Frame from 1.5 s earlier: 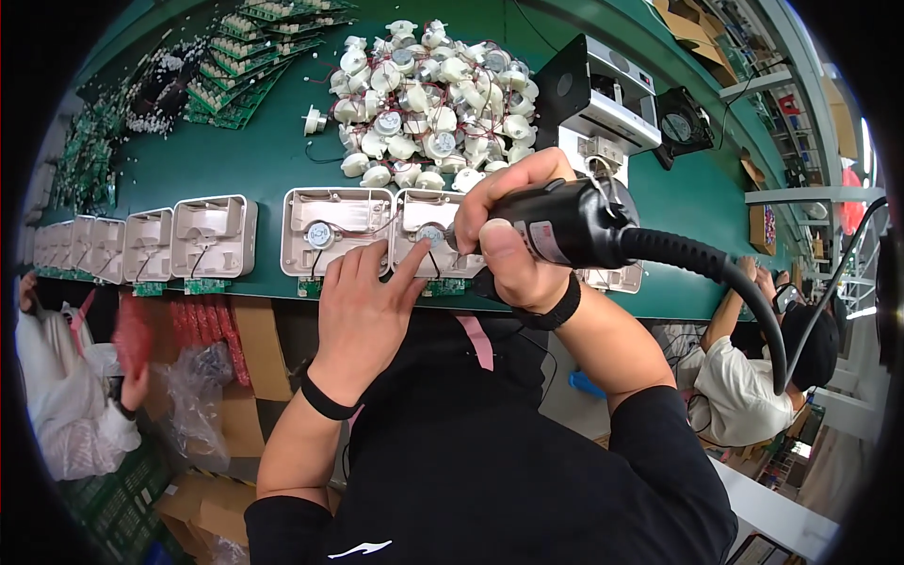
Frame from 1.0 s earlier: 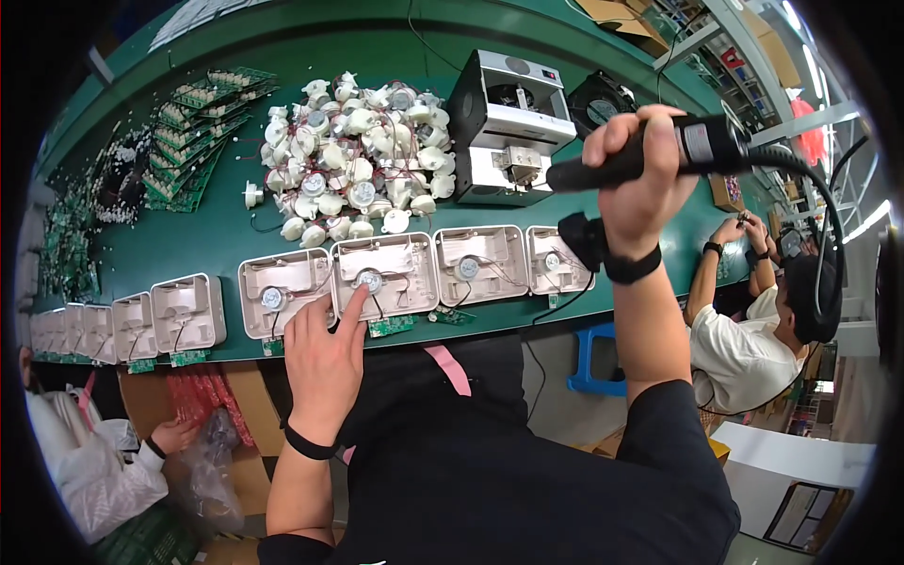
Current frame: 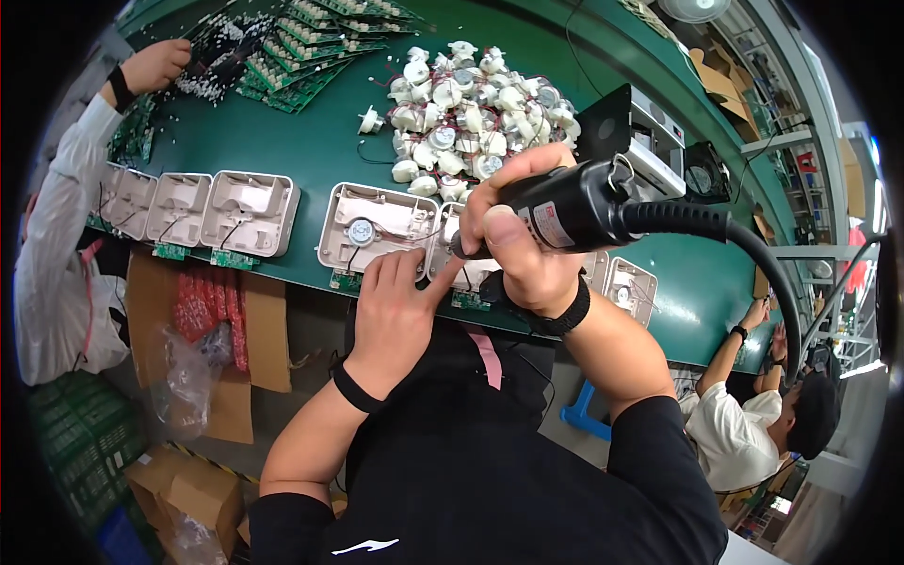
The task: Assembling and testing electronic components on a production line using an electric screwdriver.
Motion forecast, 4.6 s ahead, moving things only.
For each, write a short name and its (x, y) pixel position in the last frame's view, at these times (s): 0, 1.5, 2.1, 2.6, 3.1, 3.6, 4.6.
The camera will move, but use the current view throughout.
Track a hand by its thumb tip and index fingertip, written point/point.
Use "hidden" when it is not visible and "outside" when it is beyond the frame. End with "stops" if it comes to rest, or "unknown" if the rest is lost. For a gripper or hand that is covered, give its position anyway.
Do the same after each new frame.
black electric screwdriver: (554, 212) (698, 219) (426, 163) (465, 169) (741, 220) (700, 203) (370, 171)
left hand: (427, 290)/(456, 254) (357, 228)/(328, 190) (367, 229)/(337, 194) (366, 225)/(340, 190) (349, 266)/(349, 227) (367, 271)/(365, 234) (386, 275)/(376, 238)
right hand: (478, 221)/(503, 170) (738, 195)/(699, 161) (359, 177)/(376, 137) (399, 171)/(420, 138) (759, 192)/(744, 183) (748, 184)/(710, 148) (305, 208)/(313, 150)

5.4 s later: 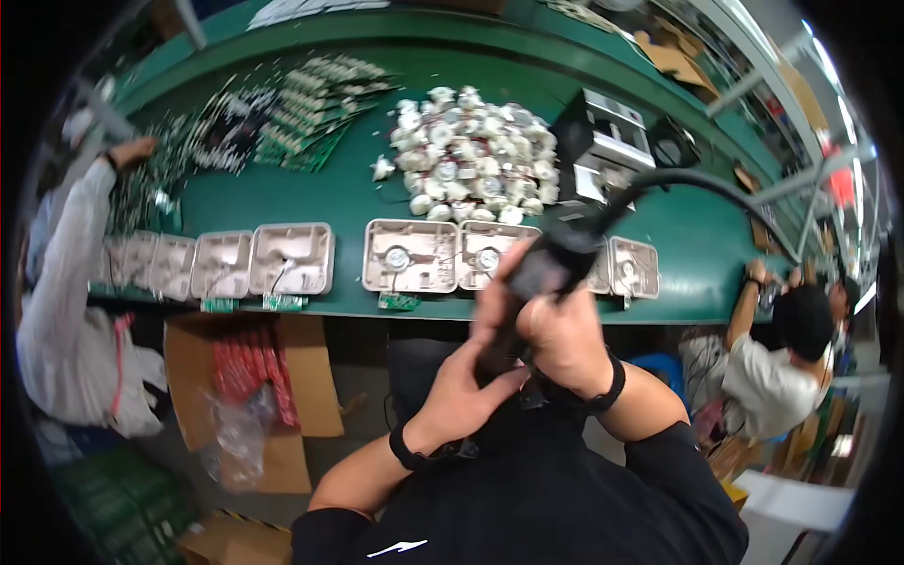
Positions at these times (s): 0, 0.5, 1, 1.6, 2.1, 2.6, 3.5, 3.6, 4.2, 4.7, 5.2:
black electric screwdriver: (537, 290) (266, 333) (258, 323) (321, 276) (423, 244) (518, 196) (572, 199) (573, 202) (592, 208) (596, 215) (621, 219)
white plastic housing with motor: (410, 256) (405, 252) (468, 273) (561, 265) (626, 270) hidden hidden hidden hidden (621, 306) (641, 282)
white plastic housing with motor: (493, 254) (505, 249) (597, 259) (664, 266) (713, 268) (745, 296) (745, 296) (745, 296) (745, 296) (720, 270) (702, 288)
white plastic housing with motor: (596, 266) (596, 266) (596, 266) (596, 266) (596, 266) (600, 251) (606, 271) (608, 273) (629, 277) (632, 278) (647, 261)
white plastic housing with motor: (634, 267) (634, 267) (634, 267) hidden hidden (646, 263) (663, 297) (664, 297) (685, 293) (686, 292) (702, 267)
left hand: (519, 371)/(508, 338) (358, 366)/(352, 352) (342, 353)/(334, 335) (394, 320)/(388, 307) (476, 298)/(467, 285) (538, 251)/(525, 248) (578, 258)/(567, 261) (580, 259)/(569, 262) (605, 268)/(593, 269) (606, 273)/(595, 276) (636, 267)/(624, 269)
right hand: (522, 293)/(492, 278) (437, 264)/(452, 271) (518, 286)/(530, 294) (597, 276)/(604, 285) (651, 281)/(656, 291) (628, 280)/(630, 282) (634, 305)/(635, 309) (635, 305)/(637, 309) (652, 294)/(661, 308) (692, 309)/(687, 302) (706, 277)/(697, 273)

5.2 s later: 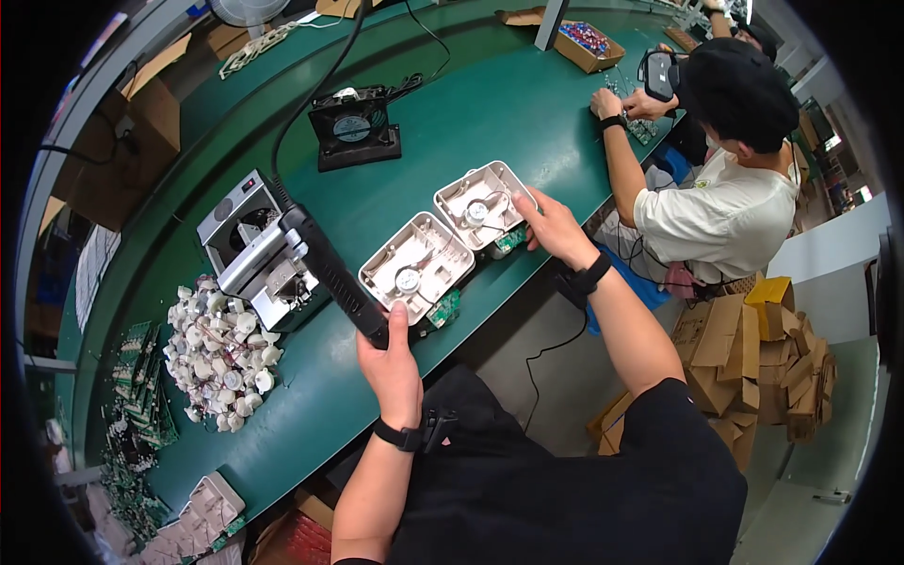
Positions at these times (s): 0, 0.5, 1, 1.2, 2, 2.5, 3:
black electric screwdriver: (336, 280) (294, 366) (258, 401) (262, 398) (275, 385) (327, 316) (320, 332)
white plastic housing with motor: (428, 295) (430, 293) (438, 284) (455, 268) (492, 206) (492, 206) hidden
white plastic housing with motor: (497, 239) (494, 234) (501, 230) (516, 218) (547, 166) hidden hidden
white plastic housing with motor: (417, 267) (420, 259) (434, 251) (453, 236) (491, 189) stops
white plastic housing with motor: (486, 205) (487, 198) (497, 193) (512, 182) (547, 152) stops
left hand: (393, 306)/(391, 311) (364, 387)/(356, 371) (334, 421)/(332, 409) unknown
right hand: (515, 197)/(512, 191) (420, 354)/(416, 320) (397, 335)/(407, 290) (419, 320)/(427, 276) (407, 297)/(410, 243) (303, 319)/(298, 291) (300, 319)/(303, 293)

